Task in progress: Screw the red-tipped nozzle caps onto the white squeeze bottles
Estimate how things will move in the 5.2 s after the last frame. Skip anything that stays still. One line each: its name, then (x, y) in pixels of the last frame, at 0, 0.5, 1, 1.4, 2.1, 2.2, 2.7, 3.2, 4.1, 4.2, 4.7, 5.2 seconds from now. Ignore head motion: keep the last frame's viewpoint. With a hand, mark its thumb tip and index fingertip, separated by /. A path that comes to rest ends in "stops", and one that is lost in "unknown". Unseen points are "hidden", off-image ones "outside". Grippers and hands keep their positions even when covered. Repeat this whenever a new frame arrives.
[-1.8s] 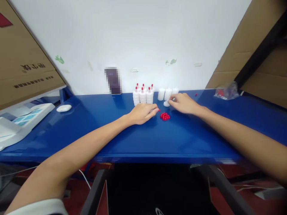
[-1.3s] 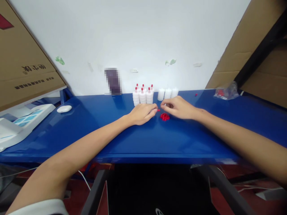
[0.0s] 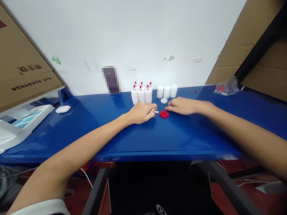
stack of white nozzle caps: (153, 112) (153, 112) (154, 112) (151, 108) (151, 105) (151, 106) (149, 107) (150, 108) (153, 111) stops
white nozzle cap: hidden hidden hidden (155, 108) (165, 95) (165, 95) (164, 99) stops
left hand: (153, 110)/(153, 114) (154, 111)/(154, 114) (154, 110)/(154, 114) (154, 106)/(154, 106) (155, 105)/(156, 106) (154, 106)/(154, 110) (154, 106)/(151, 111) (153, 107)/(155, 108) (153, 110)/(154, 114) stops
right hand: (164, 108)/(175, 112) (167, 108)/(173, 112) (166, 109)/(172, 113) (160, 110)/(151, 109) (169, 93)/(165, 92) (170, 93)/(165, 92) (168, 96)/(164, 92) (156, 111)/(157, 112) (168, 106)/(176, 108) (168, 107)/(176, 110) (167, 107)/(175, 111) (165, 109)/(170, 112)

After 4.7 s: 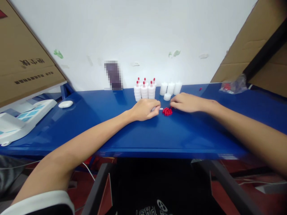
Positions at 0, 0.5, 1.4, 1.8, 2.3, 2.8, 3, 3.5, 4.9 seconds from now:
white nozzle cap: hidden hidden hidden (158, 107) (169, 92) (170, 90) (167, 94) hidden (167, 94)
left hand: (157, 108)/(156, 112) (157, 109)/(156, 113) (158, 108)/(156, 112) (159, 105)/(157, 108) (158, 98)/(159, 102) (155, 99)/(151, 110) (154, 102)/(154, 106) (159, 106)/(163, 94) (160, 109)/(163, 106)
right hand: (170, 105)/(178, 109) (168, 107)/(173, 110) (170, 106)/(171, 110) (161, 110)/(164, 111) (173, 87)/(171, 91) (174, 87)/(171, 86) (172, 89)/(169, 88) (159, 105)/(160, 103) (171, 107)/(178, 109)

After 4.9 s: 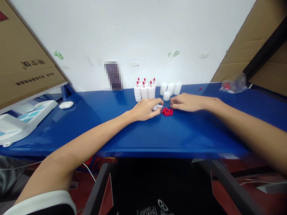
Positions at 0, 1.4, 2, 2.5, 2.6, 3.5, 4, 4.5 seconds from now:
white nozzle cap: hidden hidden hidden hidden (156, 103) (170, 88) (166, 91) (167, 91)
left hand: (161, 109)/(163, 106) (161, 109)/(163, 107) (161, 109)/(163, 106) (159, 106)/(160, 102) (159, 106)/(160, 102) (153, 107)/(155, 108) (156, 107)/(160, 108) (160, 108)/(163, 103)
right hand: (171, 107)/(178, 109) (169, 108)/(174, 110) (168, 106)/(173, 109) (163, 107)/(155, 104) (162, 106)/(155, 106) (174, 92)/(173, 90) (173, 93)/(168, 90) (160, 98)/(164, 101)

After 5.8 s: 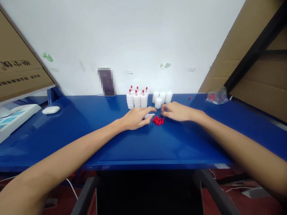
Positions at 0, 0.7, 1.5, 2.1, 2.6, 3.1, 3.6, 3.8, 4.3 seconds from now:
left hand: (151, 117)/(155, 111) (152, 117)/(155, 113) (152, 118)/(155, 114) (153, 118)/(155, 115) (152, 117)/(150, 120) (154, 117)/(152, 120) stops
right hand: (163, 114)/(165, 115) (163, 116)/(166, 119) (161, 116)/(164, 120) (165, 120)/(163, 118) (164, 121)/(164, 119) (164, 123)/(165, 120) (164, 125)/(166, 121) (163, 125)/(166, 121) (163, 128)/(171, 120)

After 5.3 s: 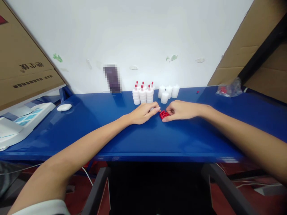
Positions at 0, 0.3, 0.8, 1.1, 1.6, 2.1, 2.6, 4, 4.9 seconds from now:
stack of white nozzle caps: (153, 109) (154, 110) (154, 109) (154, 109) (154, 109) (167, 91) (174, 92) (177, 98) hidden
left hand: (160, 109)/(158, 113) (162, 110)/(159, 114) (161, 110)/(160, 113) (162, 111)/(160, 114) (162, 111)/(157, 112) (151, 98)/(150, 88) (151, 100)/(149, 89) (149, 100)/(152, 90) (152, 106)/(156, 91)
right hand: (162, 122)/(176, 115) (162, 121)/(176, 116) (165, 110)/(166, 112) (166, 110)/(168, 114) (159, 109)/(161, 109) (171, 88)/(174, 93) (173, 86)/(174, 88) (179, 89)/(179, 91) (178, 91)/(170, 85)

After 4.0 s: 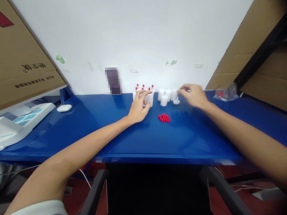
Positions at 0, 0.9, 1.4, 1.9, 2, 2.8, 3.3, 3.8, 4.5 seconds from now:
stack of red-tipped nozzle caps: (150, 98) (150, 98) (152, 100) (150, 102) (149, 103) (154, 104) (154, 108) (155, 111) (155, 112)
left hand: (149, 103)/(152, 93) (152, 108)/(156, 94) (151, 108)/(156, 95) (153, 104)/(153, 99) (153, 104)/(153, 100) (158, 108)/(163, 97) (160, 111)/(162, 105) (158, 113)/(163, 107) (159, 115)/(161, 112)
right hand: (178, 92)/(178, 94) (177, 94)/(170, 88) (170, 98)/(163, 92) (171, 101)/(166, 103) (170, 102)/(164, 103) (161, 101)/(162, 104) (159, 105)/(161, 107) (161, 103)/(168, 110) (166, 109)/(176, 113)

